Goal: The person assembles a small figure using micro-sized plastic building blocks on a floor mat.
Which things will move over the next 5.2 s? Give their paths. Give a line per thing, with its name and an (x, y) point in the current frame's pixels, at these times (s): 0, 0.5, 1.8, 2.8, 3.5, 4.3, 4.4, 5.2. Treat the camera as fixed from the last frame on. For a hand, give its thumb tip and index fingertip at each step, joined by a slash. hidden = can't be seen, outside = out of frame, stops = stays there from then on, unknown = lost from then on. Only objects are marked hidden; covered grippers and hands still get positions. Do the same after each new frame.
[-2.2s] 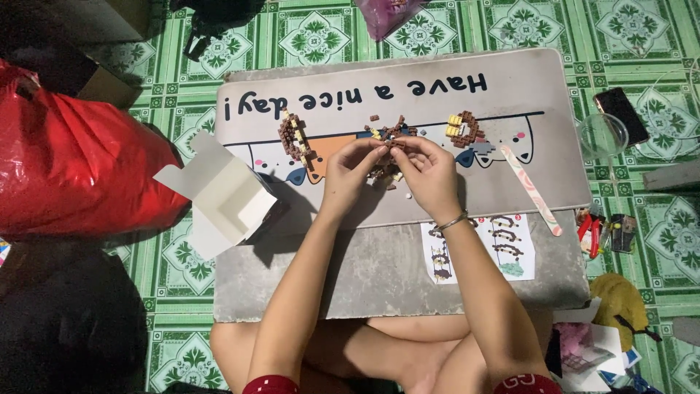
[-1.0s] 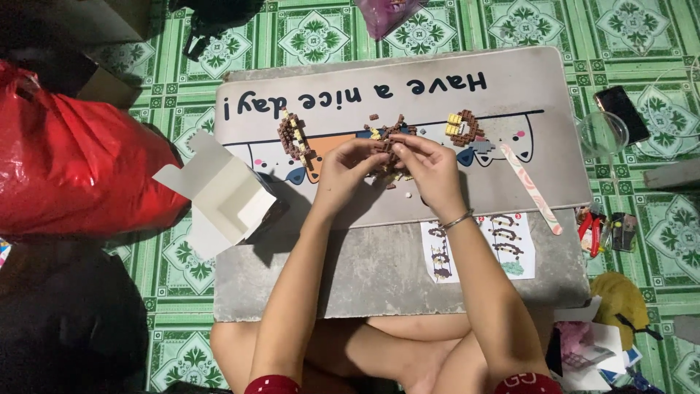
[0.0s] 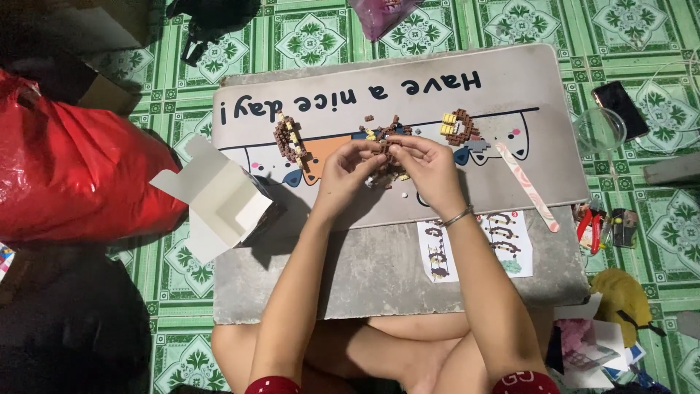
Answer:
left hand: (388, 160)/(382, 146) (385, 156)/(382, 145) (385, 156)/(383, 142) (359, 152)/(370, 147) (382, 155)/(378, 151) stops
right hand: (392, 150)/(389, 138) (389, 156)/(389, 144) (392, 152)/(393, 143) (392, 147)/(389, 139) (389, 152)/(389, 144) (387, 154)/(394, 138) (383, 155)/(387, 139) (383, 162)/(383, 150)

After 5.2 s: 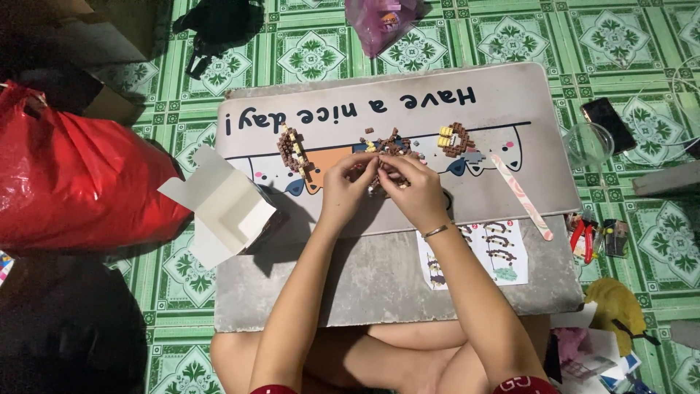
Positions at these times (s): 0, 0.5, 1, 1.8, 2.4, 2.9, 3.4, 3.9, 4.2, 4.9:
left hand: (377, 163)/(378, 156) (378, 161)/(383, 155) (377, 162)/(381, 156) (370, 155)/(368, 146) (373, 160)/(354, 127) (379, 163)/(374, 152) stops
right hand: (381, 170)/(380, 158) (382, 169)/(383, 161) (382, 170)/(383, 163) (386, 168)/(383, 143) (380, 171)/(375, 157) (381, 163)/(383, 154) stops

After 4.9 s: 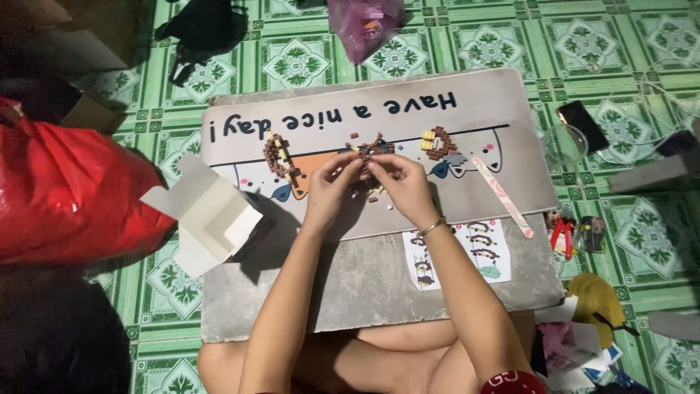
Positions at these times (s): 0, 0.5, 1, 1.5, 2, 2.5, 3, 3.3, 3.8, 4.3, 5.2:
right hand: (368, 168)/(368, 158) (370, 167)/(368, 157) (373, 159)/(372, 155) (369, 167)/(365, 159) (363, 169)/(363, 158) (372, 171)/(370, 165) (368, 170)/(365, 160) (368, 170)/(368, 159) (381, 163)/(374, 140) (372, 166)/(376, 161) (365, 161)/(372, 146)

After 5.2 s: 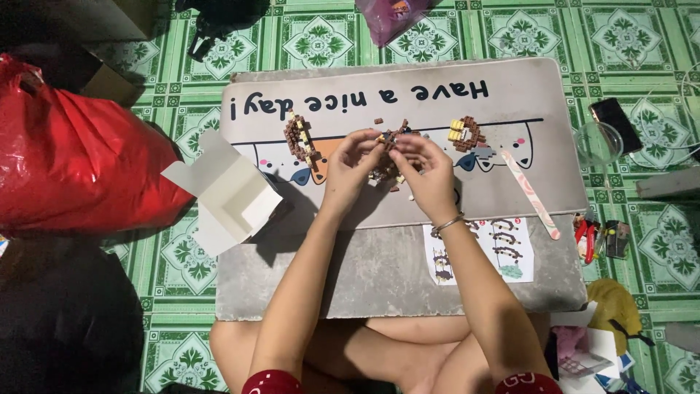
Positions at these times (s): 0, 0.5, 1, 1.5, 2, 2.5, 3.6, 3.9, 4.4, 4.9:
left hand: (385, 148)/(379, 134) (389, 151)/(387, 145) (382, 150)/(378, 142) (386, 150)/(384, 144) (386, 152)/(383, 147) (383, 151)/(381, 148) (387, 151)/(387, 144) stops
right hand: (390, 153)/(398, 137) (393, 160)/(393, 151) (397, 157)/(399, 133) (393, 156)/(391, 145) (393, 157)/(391, 149) (391, 155)/(390, 147) (402, 150)/(399, 138) (395, 158)/(390, 146) (396, 159)/(395, 148) (395, 162)/(394, 151)

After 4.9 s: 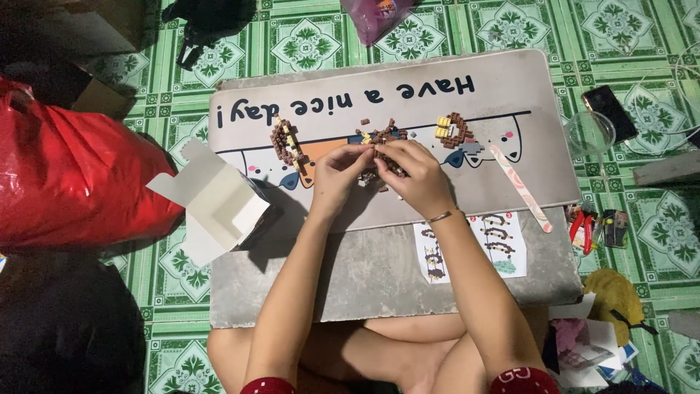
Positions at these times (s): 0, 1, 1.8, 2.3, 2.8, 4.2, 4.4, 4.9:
small brown micro-block assembly: (373, 148) (343, 167) (347, 153) (356, 151) (356, 149) hidden hidden hidden
rounded brown block assembly with yellow patch: (454, 130) (454, 130) (409, 135) (372, 161) (369, 153) (360, 153) (360, 151) (365, 153)
left hand: (374, 153)/(371, 146) (324, 135)/(323, 110) (353, 148)/(353, 124) (365, 153)/(359, 132) (356, 143)/(358, 133) (348, 145)/(351, 132) (346, 144)/(353, 130) (354, 147)/(354, 131)
right hand: (378, 160)/(376, 149) (437, 133)/(429, 112) (397, 147)/(418, 104) (361, 172)/(368, 150) (377, 161)/(370, 148) (421, 129)/(415, 117) (389, 150)/(386, 135) (369, 163)/(368, 149)

